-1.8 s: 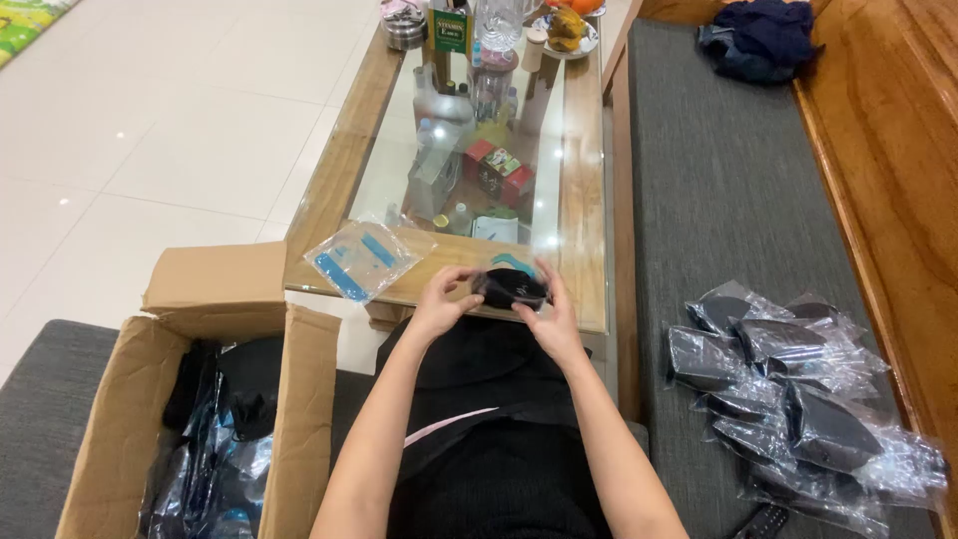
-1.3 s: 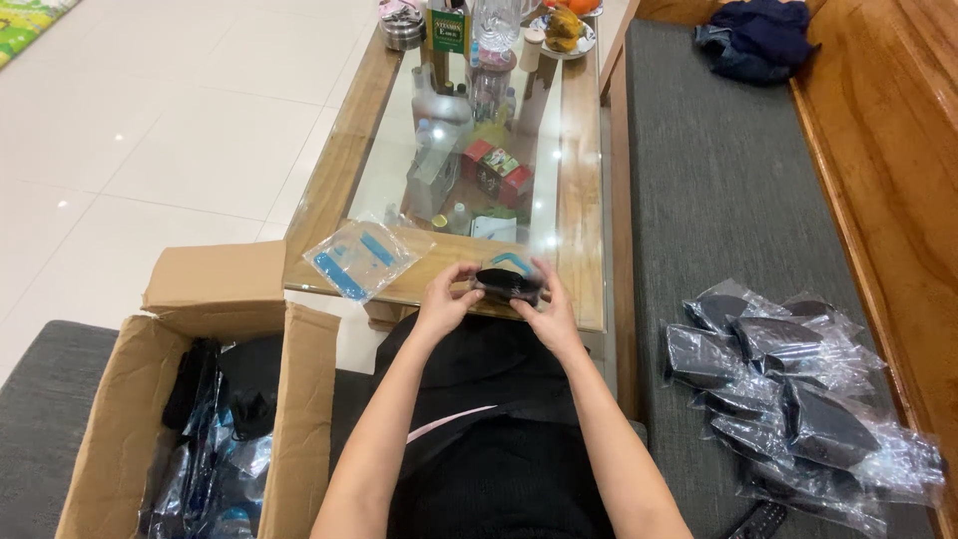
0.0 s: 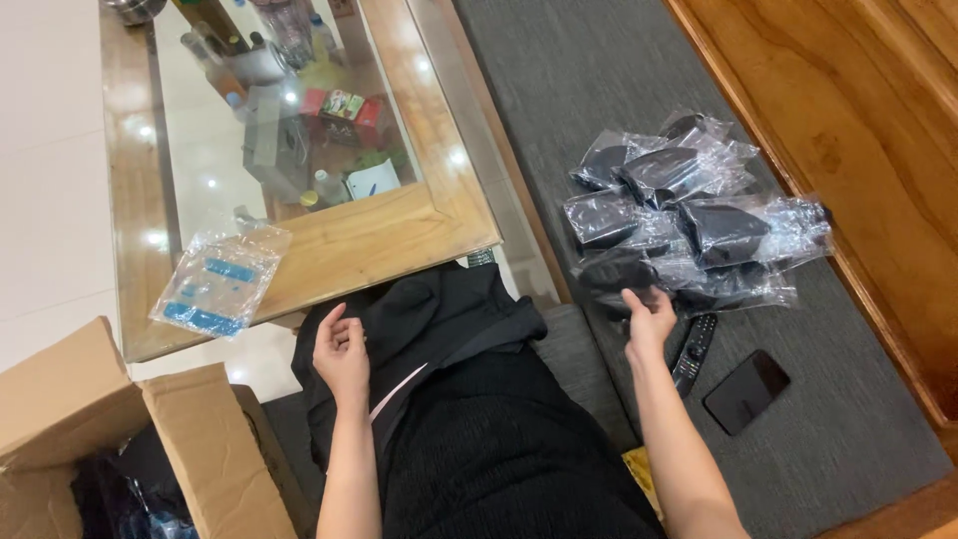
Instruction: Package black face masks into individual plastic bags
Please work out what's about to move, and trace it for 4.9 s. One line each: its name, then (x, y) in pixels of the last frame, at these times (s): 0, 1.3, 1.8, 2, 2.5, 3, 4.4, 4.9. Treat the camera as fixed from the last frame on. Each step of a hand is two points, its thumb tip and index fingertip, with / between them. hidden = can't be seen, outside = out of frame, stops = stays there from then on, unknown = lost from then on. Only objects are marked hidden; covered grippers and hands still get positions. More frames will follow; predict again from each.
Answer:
stack of black face masks: (147, 461) (147, 461) (147, 461) (147, 461) (143, 452) outside (350, 244) (334, 273)
left hand: (354, 322)/(341, 307) (102, 478)/(54, 447) (153, 497)/(141, 495) (163, 445)/(141, 460) (172, 430)/(151, 447) (17, 450)/outside (367, 259)/(355, 220) (372, 285)/(374, 278)
right hand: (623, 287)/(644, 282) (413, 344)/(400, 336) (417, 335)/(405, 332) (419, 335)/(407, 330) (418, 339)/(405, 336) (405, 331)/(395, 333) (383, 251)/(379, 232) (369, 274)/(375, 249)

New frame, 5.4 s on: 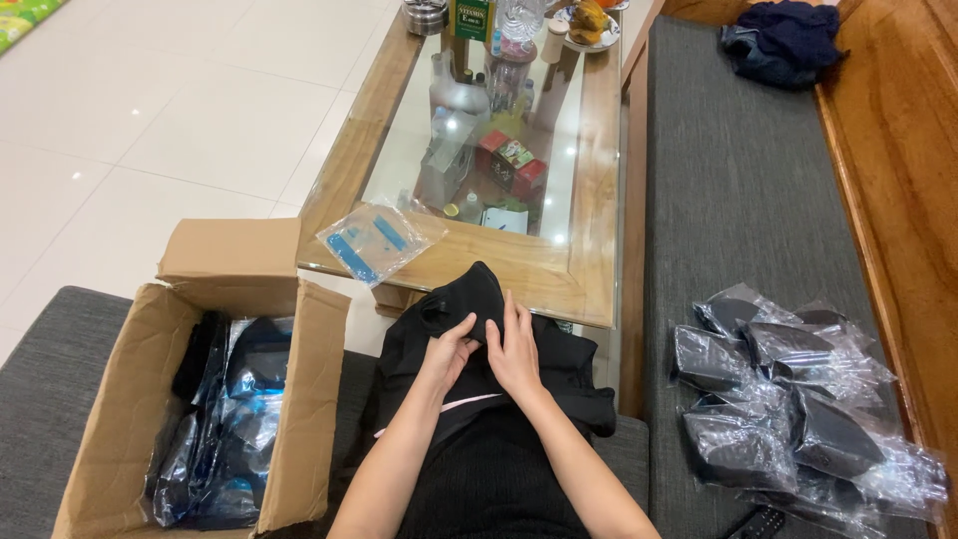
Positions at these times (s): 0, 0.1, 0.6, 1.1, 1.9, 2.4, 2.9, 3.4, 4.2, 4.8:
black face mask: hidden hidden (459, 303) (523, 272) (533, 274) (533, 274) (534, 274) (534, 274) hidden hidden
black face mask: hidden hidden hidden hidden hidden hidden hidden (462, 297) (526, 265) (533, 274)
right hand: (490, 324)/(509, 289) (490, 324)/(506, 289) (485, 317)/(483, 313) (537, 288)/(539, 290) (542, 294)/(551, 280) (544, 292)/(555, 278) (492, 286)/(491, 272) (479, 299)/(482, 290) (540, 291)/(540, 289) (549, 294)/(566, 279)

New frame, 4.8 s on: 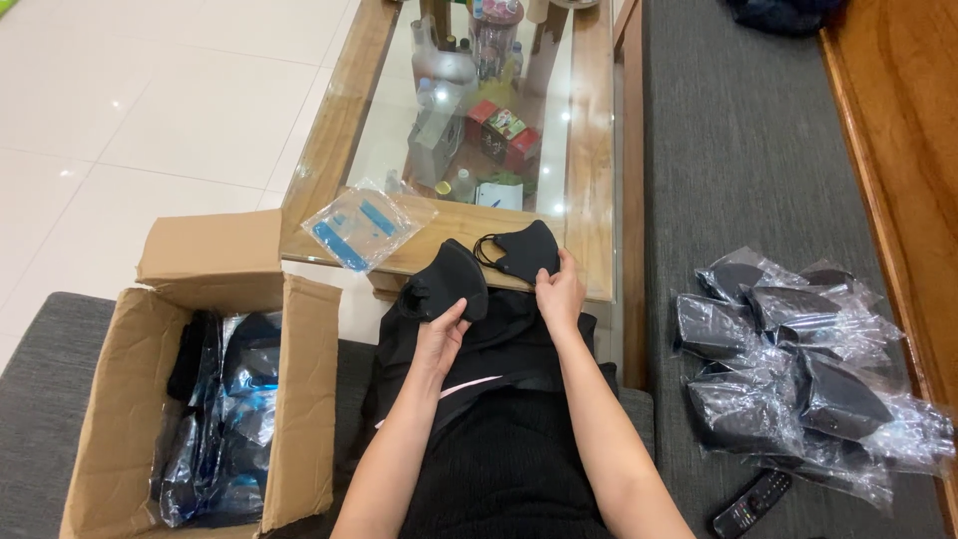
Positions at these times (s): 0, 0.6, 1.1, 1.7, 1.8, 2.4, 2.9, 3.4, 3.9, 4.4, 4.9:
black face mask: hidden hidden hidden hidden hidden (452, 276) (522, 245) (526, 256) (524, 254) (532, 256) (532, 256)
left hand: (465, 302)/(450, 286) (466, 300)/(452, 281) (470, 302)/(454, 281) (481, 309)/(459, 284) (482, 309)/(460, 284) (472, 301)/(457, 282) (464, 302)/(448, 284) (467, 305)/(450, 285) (469, 309)/(453, 287) (473, 309)/(456, 286) (481, 314)/(461, 289)
right hand: (545, 271)/(562, 254) (539, 271)/(552, 256) (530, 264)/(541, 245) (472, 269)/(471, 252) (471, 268)/(470, 256) (482, 292)/(483, 283) (539, 269)/(538, 265) (544, 272)/(562, 258) (539, 274)/(558, 259) (515, 270)/(517, 255) (474, 276)/(472, 256)

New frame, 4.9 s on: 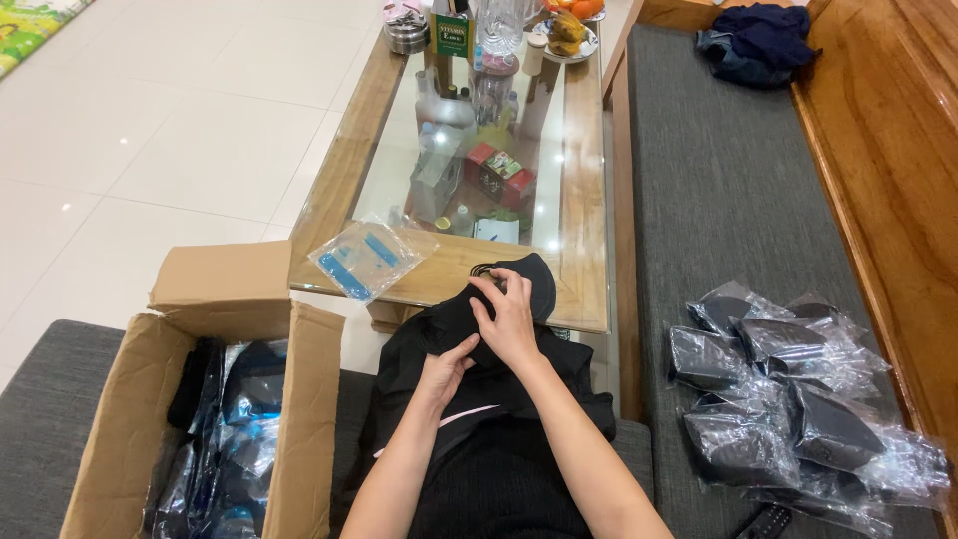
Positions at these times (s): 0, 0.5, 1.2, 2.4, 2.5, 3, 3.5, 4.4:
black face mask: hidden (452, 305) (484, 284) (518, 281) (518, 281) (529, 283) stops
right hand: (473, 299)/(471, 279) (474, 316)/(476, 304) (512, 293)/(515, 286) (535, 295)/(541, 284) (535, 294)/(543, 284) (468, 300)/(472, 272) (467, 301)/(469, 294) (489, 307)/(490, 299)

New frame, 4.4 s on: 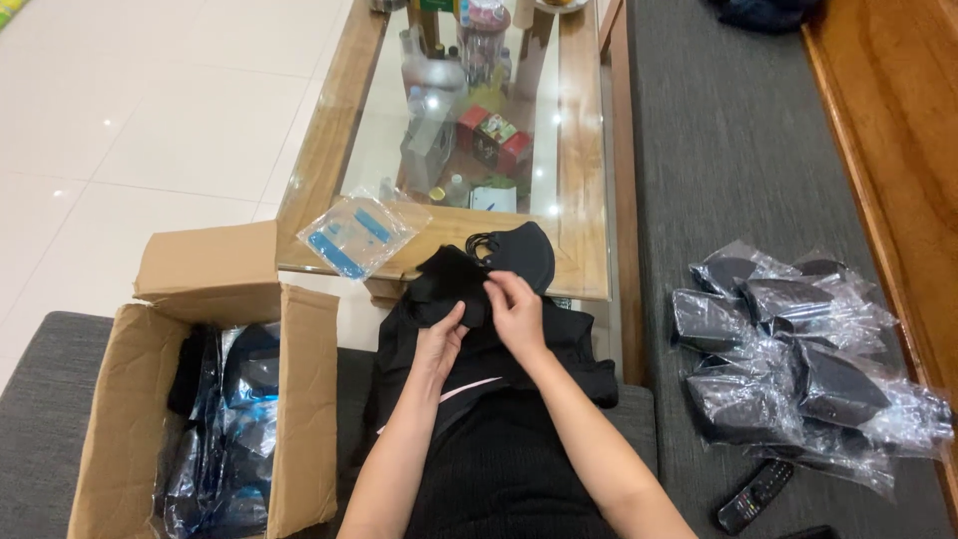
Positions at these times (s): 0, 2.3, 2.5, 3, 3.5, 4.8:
black face mask: (455, 279) (522, 258) (522, 258) (522, 258) (522, 258) hidden
black face mask: hidden hidden hidden hidden (446, 285) (516, 253)
right hand: (486, 284)/(486, 276) (604, 520)/(642, 514) (499, 356)/(500, 353) (465, 277)/(460, 255) (469, 295)/(470, 284) (532, 272)/(543, 258)

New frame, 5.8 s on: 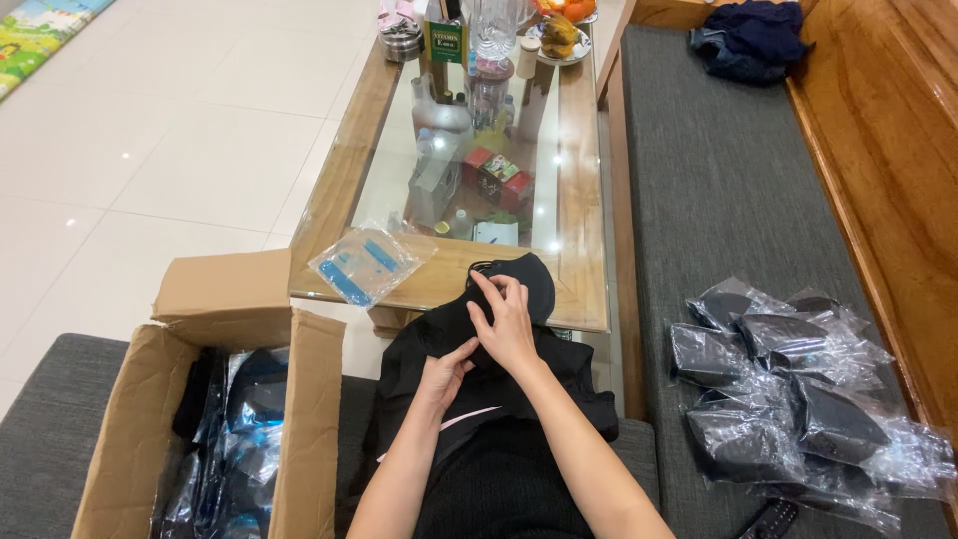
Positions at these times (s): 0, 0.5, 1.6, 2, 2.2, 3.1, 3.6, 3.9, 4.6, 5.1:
black face mask: hidden hidden (495, 282) (519, 284) (517, 282) (519, 280) stops
black face mask: hidden hidden hidden hidden hidden hidden hidden hidden (450, 312) (470, 303)
right hand: (470, 305)/(472, 274) (473, 305)/(479, 297) (517, 301)/(521, 296) (535, 299)/(541, 295) (536, 297)/(549, 284) (536, 294)/(540, 282) (476, 310)/(476, 282) (471, 303)/(478, 296) (476, 326)/(477, 319) (507, 306)/(507, 300)

